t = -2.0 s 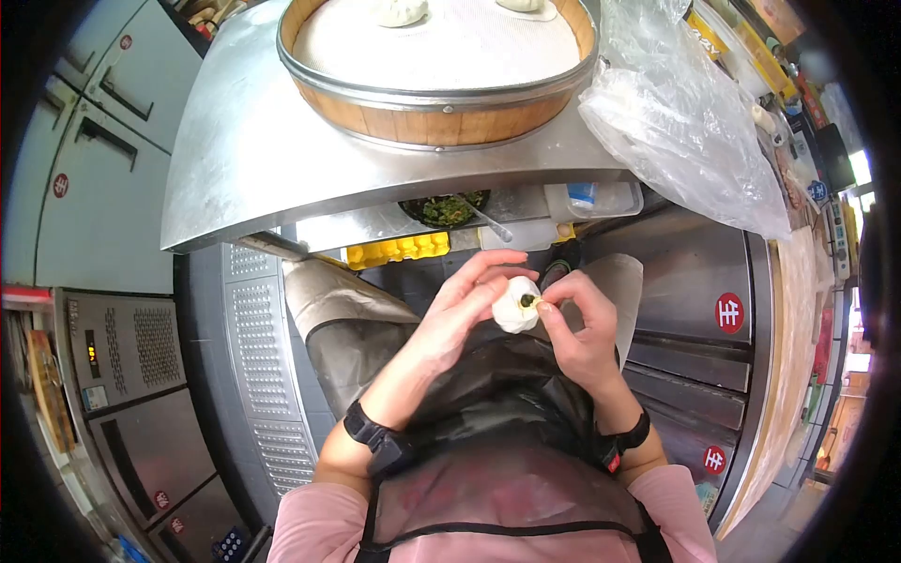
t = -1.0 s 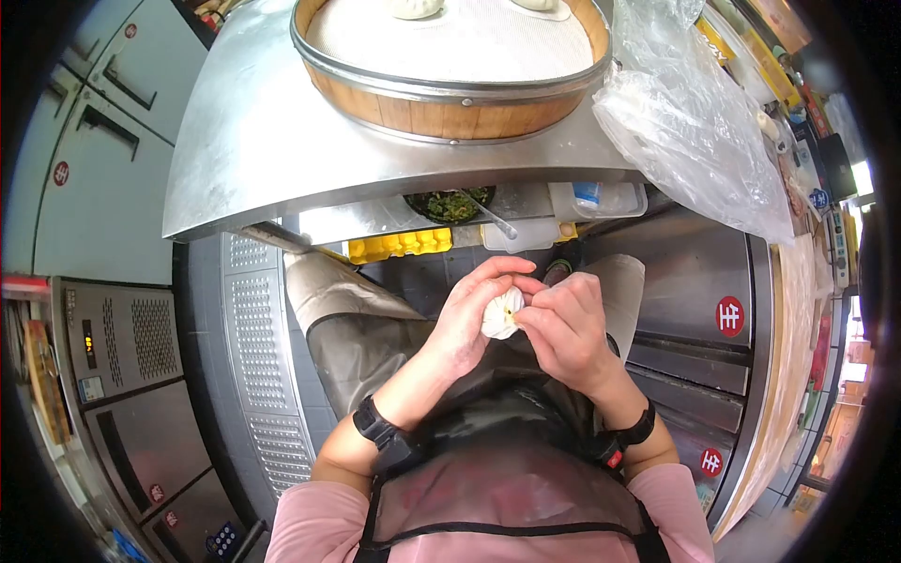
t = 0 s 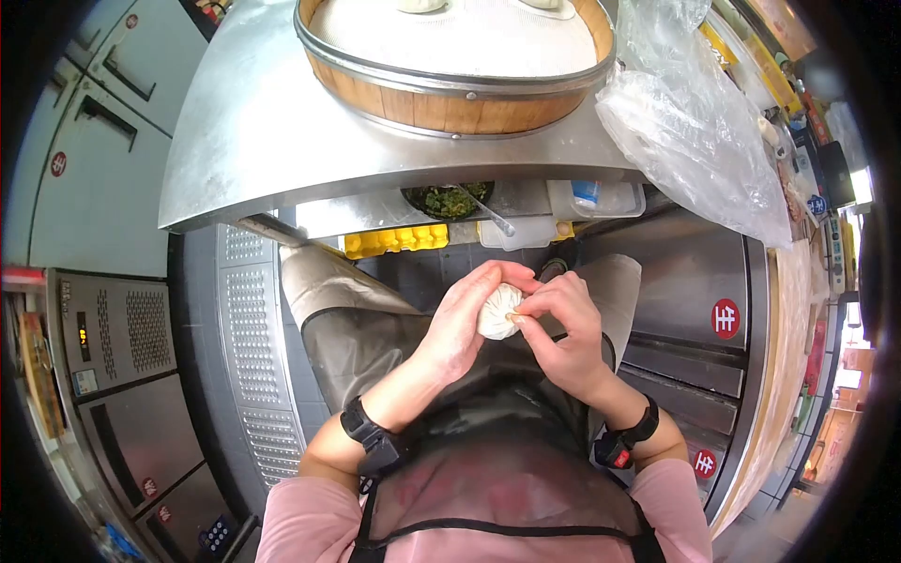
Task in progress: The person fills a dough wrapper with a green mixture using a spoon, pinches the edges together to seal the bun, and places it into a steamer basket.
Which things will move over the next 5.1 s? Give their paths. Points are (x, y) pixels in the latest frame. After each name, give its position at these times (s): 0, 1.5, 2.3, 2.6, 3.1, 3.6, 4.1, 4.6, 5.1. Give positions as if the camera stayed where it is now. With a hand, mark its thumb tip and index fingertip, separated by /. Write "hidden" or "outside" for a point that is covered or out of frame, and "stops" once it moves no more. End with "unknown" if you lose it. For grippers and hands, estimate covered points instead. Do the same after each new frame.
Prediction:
pleated white bun: (500, 311) (492, 324) (484, 303) (504, 310) (550, 264) outside outside outside outside
left hand: (494, 267)/(526, 273) (484, 253)/(529, 301) (437, 243)/(504, 284) (509, 306)/(514, 287) (389, 269)/(443, 253) (382, 256)/(424, 248) (356, 249)/(399, 238) (370, 242)/(399, 233) (373, 242)/(392, 234)
right hand: (521, 324)/(530, 318) (533, 329)/(530, 312) (540, 300)/(536, 269) (528, 268)/(496, 264) (580, 208)/(550, 227) outside outside outside outside

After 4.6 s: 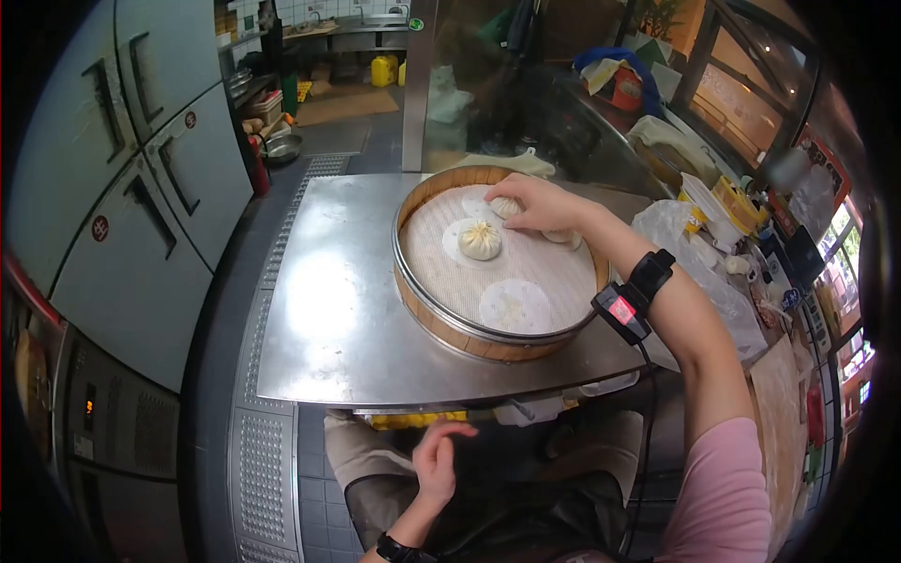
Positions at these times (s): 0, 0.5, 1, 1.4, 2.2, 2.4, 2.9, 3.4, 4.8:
round dough wrapper: hidden hidden hidden hidden hidden hidden (631, 437) (553, 475) (441, 473)
clear plastic bag: (697, 274) (697, 274) (697, 274) (697, 274) (666, 297) (668, 286) (671, 278) stops
left hand: (448, 437)/(465, 429) (446, 435)/(458, 429) (455, 435)/(465, 428) (502, 422)/(508, 413) (640, 350)/(652, 327) (652, 322)/(656, 291) (565, 403)/(620, 404) (557, 454)/(563, 437) (427, 457)/(443, 443)
right hand: (511, 224)/(491, 202) (490, 212)/(477, 196) (493, 177)/(483, 167) (621, 446)/(605, 438) (641, 306)/(636, 283) (654, 280)/(650, 266) (649, 408)/(641, 401) (583, 457)/(545, 454) (512, 397)/(502, 382)

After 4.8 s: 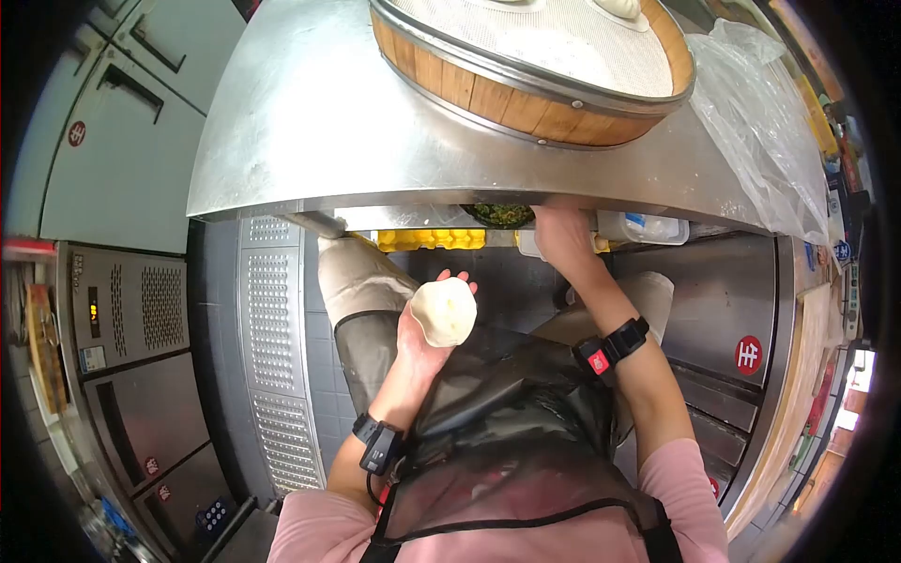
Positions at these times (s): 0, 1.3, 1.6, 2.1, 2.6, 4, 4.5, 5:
round dough wrapper: (443, 311) (465, 244) (493, 227) (499, 228) (500, 231) (499, 235) (492, 239) (455, 253)
metal spoon: hidden hidden (559, 224) (537, 222) (522, 230) (533, 234) (538, 254) hidden
left hand: (427, 289)/(448, 271) (439, 220)/(457, 205) (459, 184)/(481, 171) (466, 189)/(488, 179) (473, 192)/(494, 178) (470, 202)/(498, 187) (462, 209)/(485, 196) (436, 234)/(454, 221)
right hand: (541, 221)/(530, 200) (553, 230)/(556, 239) (564, 232)/(556, 234) (560, 253)/(545, 227) (540, 276)/(532, 245) (572, 279)/(555, 249) (556, 282)/(541, 259) (546, 226)/(540, 223)

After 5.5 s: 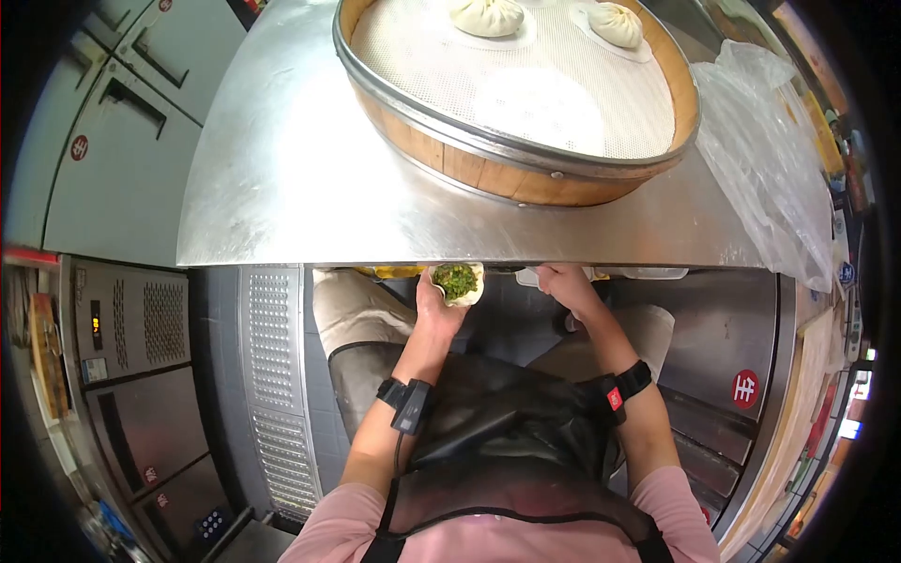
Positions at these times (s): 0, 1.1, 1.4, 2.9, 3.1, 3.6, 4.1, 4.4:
round dough wrapper: (456, 283) (468, 277) (471, 278) (457, 285) (460, 289) (504, 341) (519, 379) (528, 386)
metal spoon: hidden (505, 292) (493, 305) (511, 283) (522, 282) (553, 280) stops
left hand: (436, 262)/(458, 250) (435, 248)/(461, 236) (438, 251)/(465, 239) (429, 255)/(454, 240) (433, 262)/(460, 248) (489, 304)/(523, 311) (535, 369)/(536, 362) (540, 372)/(544, 367)
right hand: (537, 270)/(540, 280) (527, 328)/(519, 302) (525, 341)/(514, 318) (546, 316)/(530, 293) (541, 272)/(536, 260) (535, 326)/(539, 323) (548, 374)/(554, 366) (557, 378)/(563, 373)

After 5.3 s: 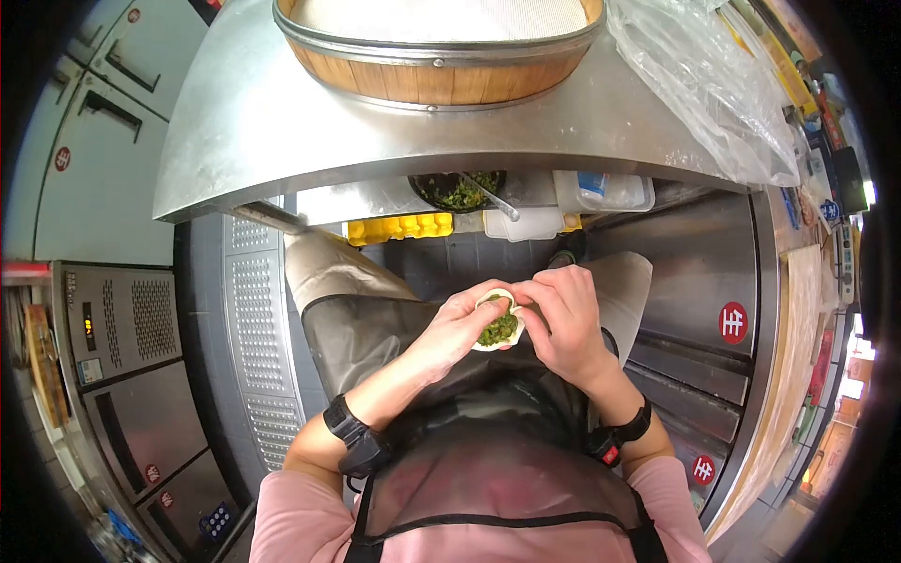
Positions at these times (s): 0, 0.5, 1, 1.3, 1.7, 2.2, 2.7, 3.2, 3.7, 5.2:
round dough wrapper: (497, 322) (497, 341) (478, 320) (482, 322) (485, 323) (485, 319) (487, 324) (493, 327) (492, 306) (495, 312)
left hand: (504, 300)/(521, 298) (506, 314)/(529, 307) (489, 310)/(500, 296) (496, 313)/(506, 303) (502, 319)/(515, 307) (496, 308)/(507, 300) (498, 315)/(513, 309) (499, 320)/(516, 309) (495, 296)/(509, 276) (500, 310)/(514, 279)
right hand: (524, 309)/(525, 296) (533, 322)/(534, 312) (512, 324)/(517, 316) (511, 323)/(516, 313) (516, 328)/(522, 319) (511, 323)/(519, 314) (512, 331)/(512, 319) (515, 326)/(519, 317) (510, 318)/(518, 318) (518, 319)/(524, 312)

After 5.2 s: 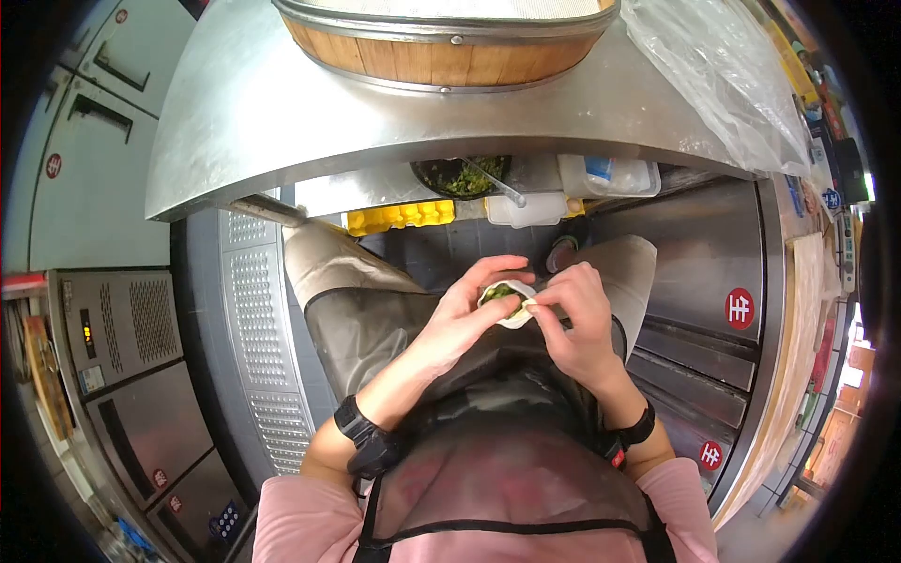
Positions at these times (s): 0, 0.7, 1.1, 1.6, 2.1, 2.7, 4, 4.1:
round dough wrapper: (508, 303) (500, 294) (498, 297) (504, 304) (523, 298) (522, 291) (528, 301) (526, 301)
left hand: (514, 301)/(527, 268) (505, 284)/(520, 267) (508, 287)/(519, 275) (510, 295)/(529, 283) (521, 298)/(536, 266) (521, 286)/(537, 265) stops

